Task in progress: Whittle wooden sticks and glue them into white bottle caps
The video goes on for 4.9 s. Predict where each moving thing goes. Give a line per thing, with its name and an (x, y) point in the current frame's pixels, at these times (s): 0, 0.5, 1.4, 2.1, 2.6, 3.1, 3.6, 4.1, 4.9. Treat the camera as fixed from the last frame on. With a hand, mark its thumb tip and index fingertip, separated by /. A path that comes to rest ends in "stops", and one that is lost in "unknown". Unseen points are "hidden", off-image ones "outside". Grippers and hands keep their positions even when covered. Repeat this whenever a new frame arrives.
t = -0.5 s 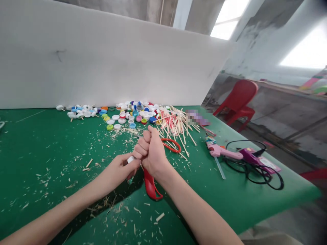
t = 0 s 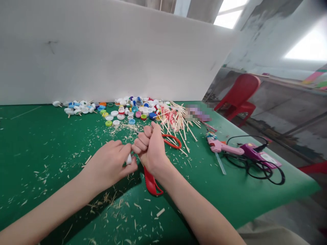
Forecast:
white bottle cap: (128, 159) (108, 154) (113, 158) (113, 159) (112, 160) (111, 160) (111, 154) (111, 155) (115, 155)
short wooden stick: hidden (139, 157) (138, 148) (122, 151) (118, 157) (119, 157) (117, 155) (117, 156) (119, 157)
left hand: (133, 158)/(125, 163) (115, 153)/(113, 152) (121, 163)/(116, 154) (120, 164)/(113, 154) (120, 163)/(113, 157) (119, 164)/(113, 156) (111, 158)/(114, 149) (112, 158)/(115, 151) (115, 158)/(118, 152)

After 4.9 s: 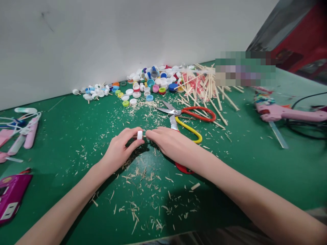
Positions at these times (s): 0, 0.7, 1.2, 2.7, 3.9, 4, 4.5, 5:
white bottle cap: (139, 135) (139, 135) (141, 136) (127, 127) (123, 126) stops
short wooden stick: (144, 136) (148, 131) (150, 133) (133, 119) (129, 116) (129, 116) (128, 116) (131, 117)
scissors with red and yellow handles: (180, 114) (180, 114) (179, 115) (177, 113) (148, 128) stops
left hand: (140, 138)/(142, 132) (141, 138)/(139, 131) (143, 139)/(141, 132) (128, 127)/(128, 124) (127, 125)/(124, 123) (128, 125)/(124, 124) (126, 124)/(124, 122) (128, 127)/(123, 123)
right hand: (156, 139)/(149, 143) (163, 119)/(159, 117) (185, 129)/(191, 114) (167, 127)/(172, 125) (143, 141)/(156, 135) (144, 140)/(157, 135) (141, 137)/(154, 129) (143, 134)/(156, 130)

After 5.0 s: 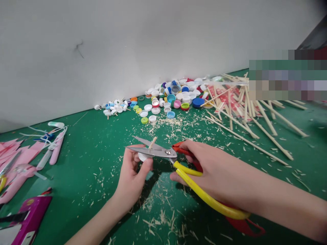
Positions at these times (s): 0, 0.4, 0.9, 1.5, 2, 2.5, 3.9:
white bottle cap: (145, 157) (144, 156) (149, 160) (152, 156) hidden hidden hidden
short wooden stick: (152, 144) (150, 141) (156, 147) (156, 153) hidden hidden hidden
scissors with red and yellow handles: (173, 156) (174, 158) (179, 161) (181, 159) (180, 170) (180, 165) (180, 157)
left hand: (149, 157)/(143, 150) (148, 159)/(143, 152) (150, 162)/(152, 155) (130, 170)/(136, 141) (170, 169)/(145, 169) (163, 157)/(148, 163) (162, 155)/(151, 161)
right hand: (170, 171)/(182, 161) (175, 168)/(186, 170) (173, 169)/(187, 168) (185, 165)/(190, 156) (186, 173)/(195, 169) (183, 170)/(192, 161) (182, 164)/(191, 150)

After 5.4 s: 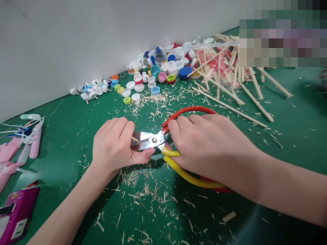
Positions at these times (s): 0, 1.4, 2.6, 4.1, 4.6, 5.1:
scissors with red and yellow handles: (161, 141) (162, 140) (187, 128) (181, 127) stops
left hand: (152, 148)/(133, 141) (150, 133)/(130, 140) (142, 132)/(139, 146) (137, 127)/(137, 143) (138, 123)/(132, 147) (140, 124)/(133, 148)
right hand: (179, 136)/(182, 138) (169, 141)/(177, 133) (173, 149)/(195, 151) (177, 164)/(185, 147) unknown

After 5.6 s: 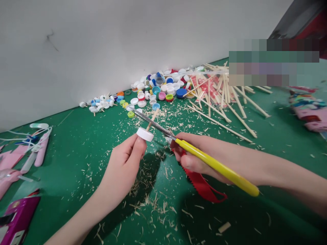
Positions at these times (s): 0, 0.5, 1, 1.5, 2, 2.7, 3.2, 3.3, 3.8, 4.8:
white bottle cap: (145, 134) (148, 138) (149, 149) hidden hidden hidden (149, 140) (151, 130) (147, 140) (132, 132)
short wooden stick: (150, 124) (153, 128) (152, 135) hidden hidden hidden (154, 129) (155, 123) (153, 128) (140, 121)
scissors with red and yellow handles: (177, 140) (181, 143) (174, 145) (166, 161) (165, 162) (165, 160) (175, 143) (180, 137) (180, 147) hidden
left hand: (143, 136)/(136, 157) (146, 140)/(140, 159) (115, 143)/(126, 133) (167, 168)/(140, 156) (159, 158)/(138, 156) (153, 147)/(140, 155) (136, 143)/(131, 132) (149, 143)/(136, 136) (157, 142)/(146, 138) (131, 126)/(134, 142)
right hand: (177, 169)/(176, 156) (177, 161)/(187, 161) (175, 158)/(184, 147) (174, 170)/(181, 161) (170, 174)/(180, 163) (169, 171)/(181, 163) (171, 156)/(189, 153) (173, 153)/(188, 154) (187, 172)/(190, 175) unknown

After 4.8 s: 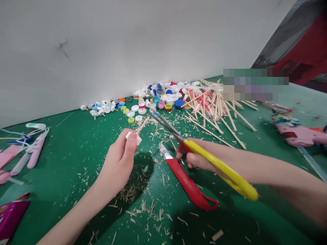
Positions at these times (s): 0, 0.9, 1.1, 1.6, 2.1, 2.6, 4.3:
white bottle cap: (134, 137) (152, 157) (153, 159) (145, 156) (151, 158) (157, 161) (156, 134)
short wooden stick: (142, 127) (159, 157) (160, 159) (152, 155) (158, 157) hidden (160, 137)
red utility knife: (185, 181) (185, 181) (188, 188) (177, 189) stops
left hand: (134, 131)/(135, 146) (159, 159)/(156, 151) (160, 160)/(156, 152) (154, 156)/(148, 147) (157, 162)/(156, 151) (165, 164)/(160, 154) (112, 176)/(114, 166)

